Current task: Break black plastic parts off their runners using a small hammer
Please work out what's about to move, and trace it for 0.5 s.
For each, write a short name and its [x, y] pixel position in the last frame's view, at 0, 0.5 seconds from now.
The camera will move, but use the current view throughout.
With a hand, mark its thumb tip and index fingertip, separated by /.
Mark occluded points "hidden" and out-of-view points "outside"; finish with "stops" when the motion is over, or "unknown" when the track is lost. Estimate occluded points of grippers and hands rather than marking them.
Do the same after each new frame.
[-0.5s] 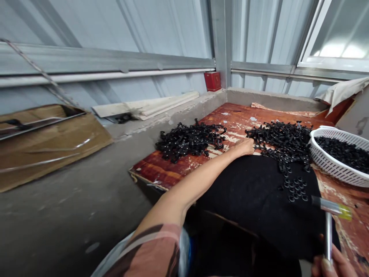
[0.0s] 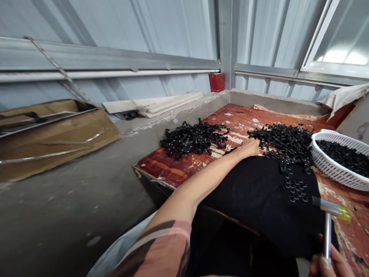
left hand: [254, 151]/[256, 149] [258, 178]/[262, 173]

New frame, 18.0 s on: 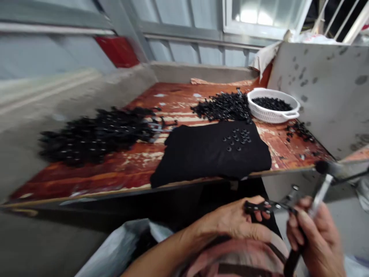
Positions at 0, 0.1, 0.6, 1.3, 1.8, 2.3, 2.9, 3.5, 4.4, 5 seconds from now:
small hammer with yellow tip: hidden [301, 212] [290, 207] [279, 197] [260, 189] [254, 167] [278, 173] [273, 177] [260, 162] [247, 155]
black plastic scissor linkage: [271, 205] [266, 204] [254, 210] [237, 204] [246, 210] [234, 175] [219, 157] stops
left hand: [275, 246]/[273, 224] [279, 239]/[279, 221] [215, 204]/[247, 200] [240, 202]/[247, 202] [242, 214]/[246, 221] [230, 167]/[228, 179] [225, 144]/[222, 153] [226, 145]/[223, 154] stops

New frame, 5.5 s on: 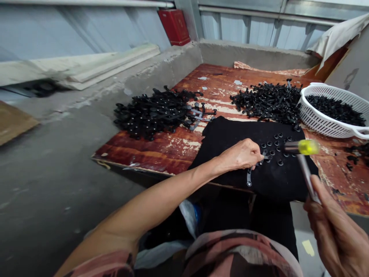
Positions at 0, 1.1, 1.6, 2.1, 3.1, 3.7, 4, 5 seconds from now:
small hammer with yellow tip: [308, 181] hidden hidden hidden [312, 190] [311, 188] [311, 188] [293, 160]
black plastic scissor linkage: [250, 168] hidden [267, 187] [252, 191] [255, 146] stops
left hand: [261, 158]/[256, 166] [283, 218]/[270, 215] [283, 210]/[273, 173] [267, 197]/[268, 186] [261, 145]/[252, 139] [260, 143]/[252, 139] [259, 143]/[252, 139] [259, 142]/[254, 142]

